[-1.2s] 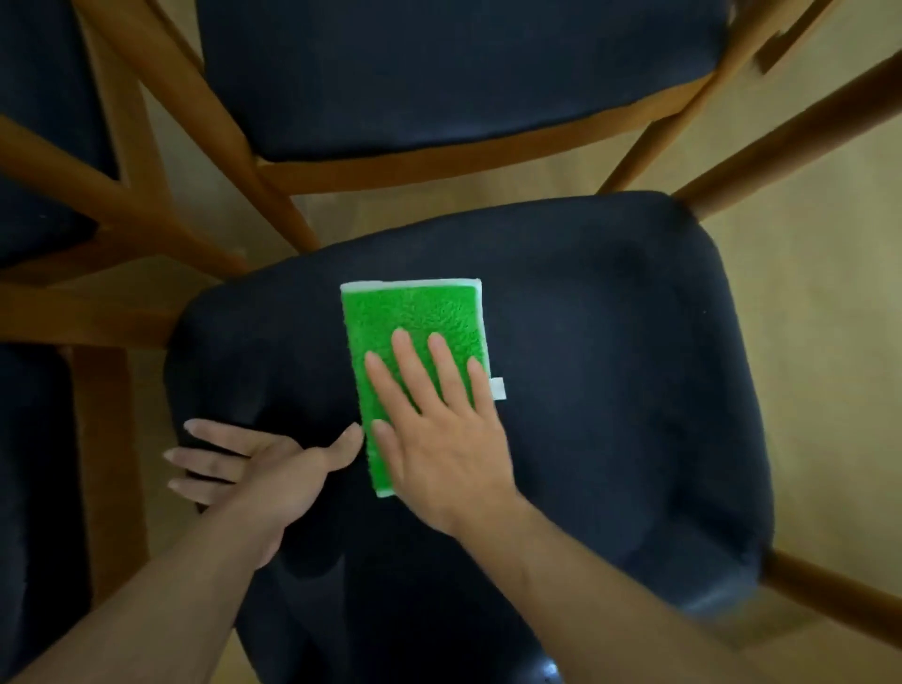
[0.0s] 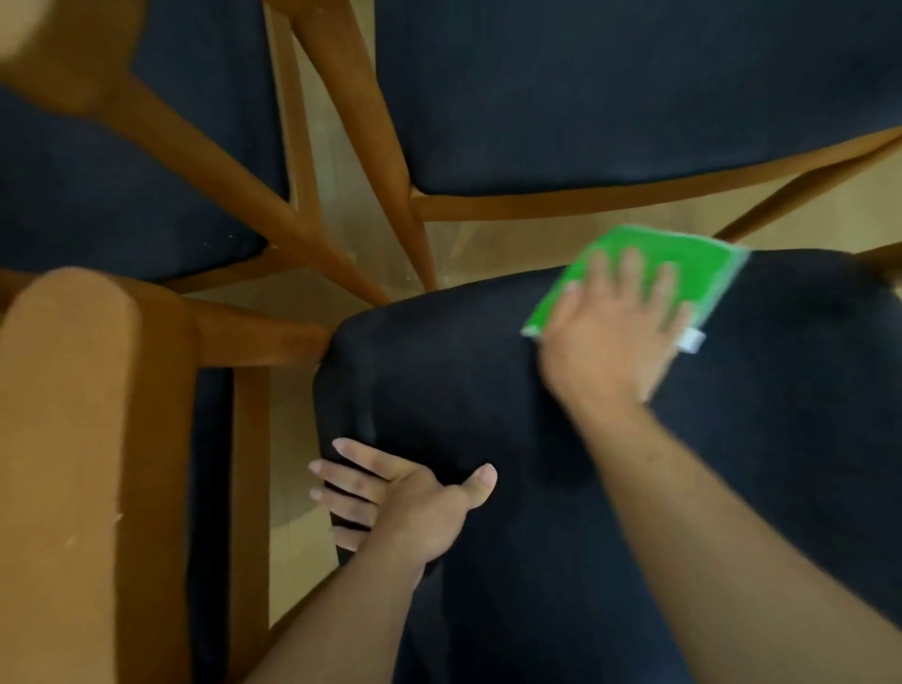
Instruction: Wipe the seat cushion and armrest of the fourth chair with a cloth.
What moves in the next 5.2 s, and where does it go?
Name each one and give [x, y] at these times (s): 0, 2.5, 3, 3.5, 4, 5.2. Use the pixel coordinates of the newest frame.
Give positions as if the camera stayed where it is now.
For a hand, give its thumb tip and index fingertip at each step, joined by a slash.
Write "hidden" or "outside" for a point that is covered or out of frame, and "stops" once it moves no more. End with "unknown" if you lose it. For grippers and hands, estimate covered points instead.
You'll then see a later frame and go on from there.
green cleaning cloth with white trim: [637, 293] outside [890, 361] outside [839, 656] outside
left hand: [491, 455]/[319, 453] [498, 462]/[339, 431] [502, 468]/[377, 478] [490, 466]/[332, 444] [482, 458]/[351, 432] [468, 441]/[378, 435]
right hand: [577, 284]/[608, 246] [897, 497]/outside [835, 380]/[876, 324] [821, 588]/[885, 555] [728, 628]/[788, 610] [755, 680]/outside

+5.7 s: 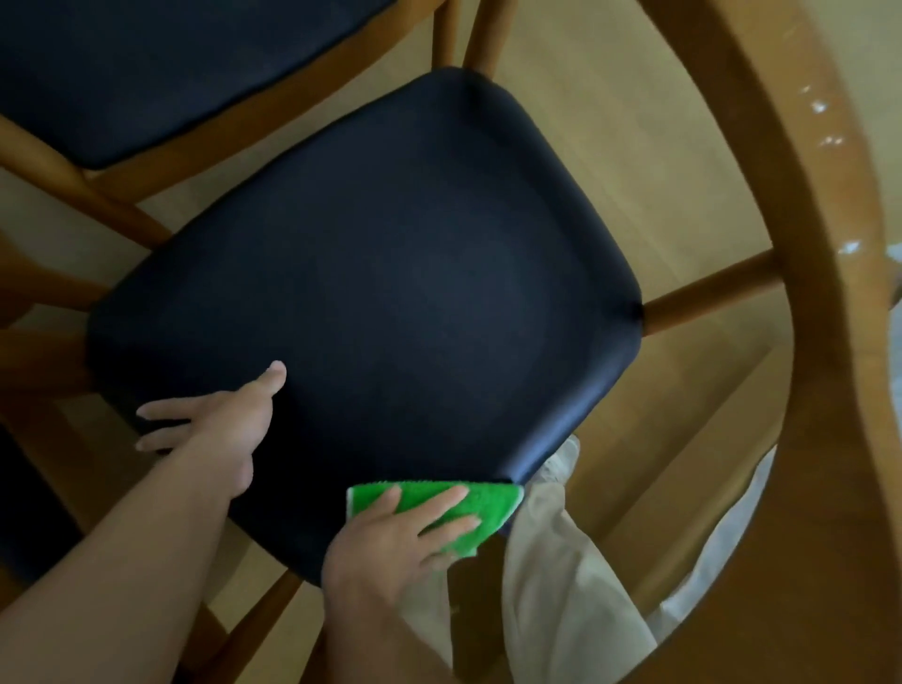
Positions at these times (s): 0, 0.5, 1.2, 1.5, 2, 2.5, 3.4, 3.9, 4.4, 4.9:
green cleaning cloth with white trim: [457, 347] [321, 317] [219, 399] [141, 300] [361, 490] [770, 454] [812, 389] [776, 109] outside outside

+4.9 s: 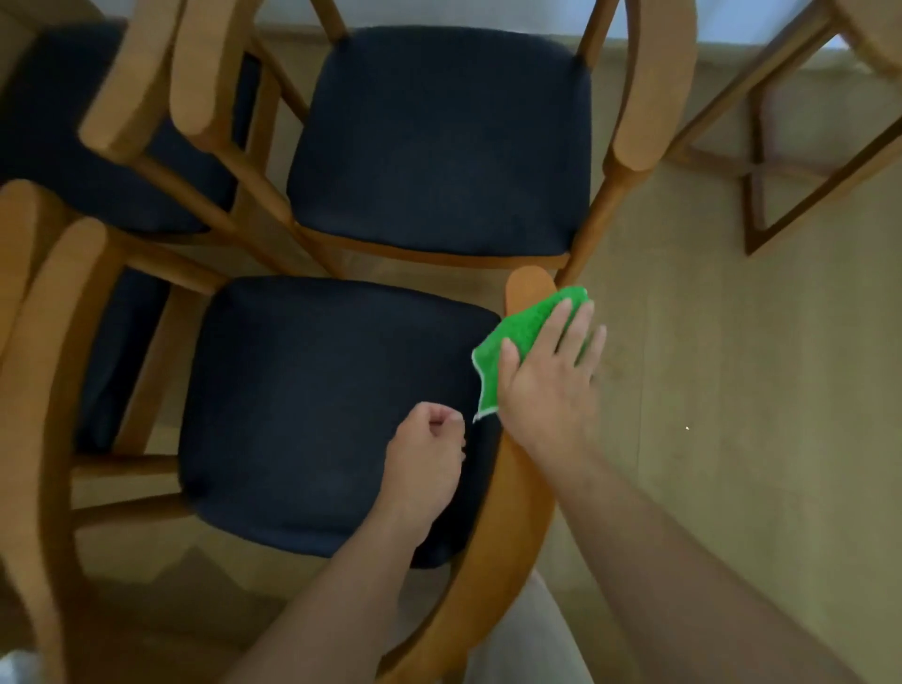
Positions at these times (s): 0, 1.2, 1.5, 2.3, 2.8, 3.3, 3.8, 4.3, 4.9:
green cleaning cloth with white trim: [524, 343] [507, 528] outside [138, 641] outside outside [4, 380] [82, 262] [47, 604]
left hand: [451, 411]/[461, 417] [324, 589]/[344, 604] [225, 644]/[234, 678] [1, 601]/[5, 592] [15, 587]/[81, 583] outside/[75, 571] outside/[77, 575] outside/[61, 584] outside/[90, 583]
right hand: [506, 344]/[565, 311] [454, 554]/[500, 491] outside/[377, 661] unknown

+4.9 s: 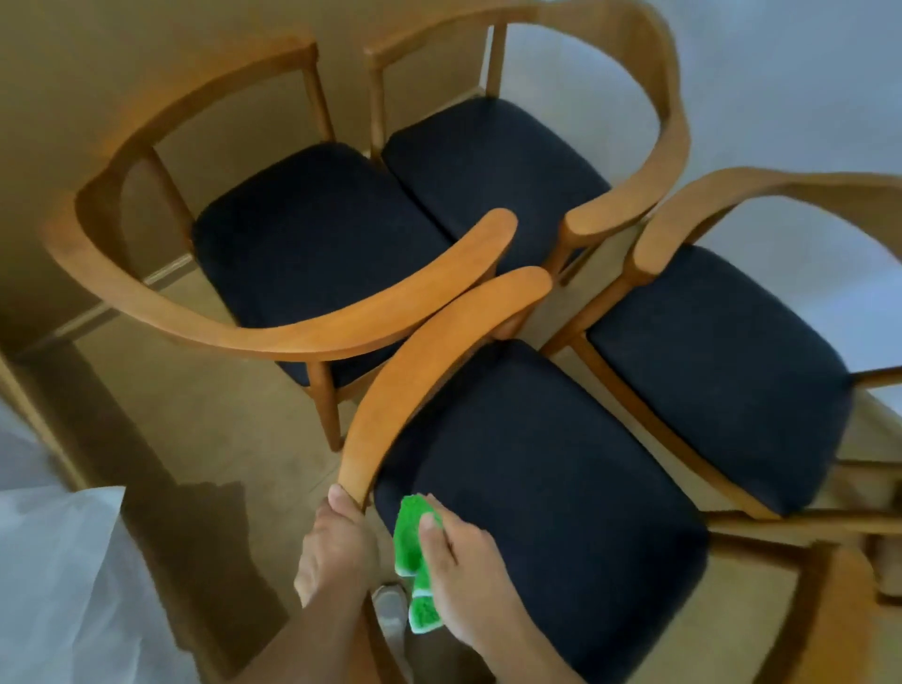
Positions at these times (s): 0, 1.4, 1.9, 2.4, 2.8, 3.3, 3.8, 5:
green cleaning cloth with white trim: [419, 554] outside outside outside outside outside outside outside
left hand: [329, 484]/[344, 519] outside outside outside outside outside outside outside
right hand: [424, 511]/[410, 494] outside outside outside outside outside outside outside

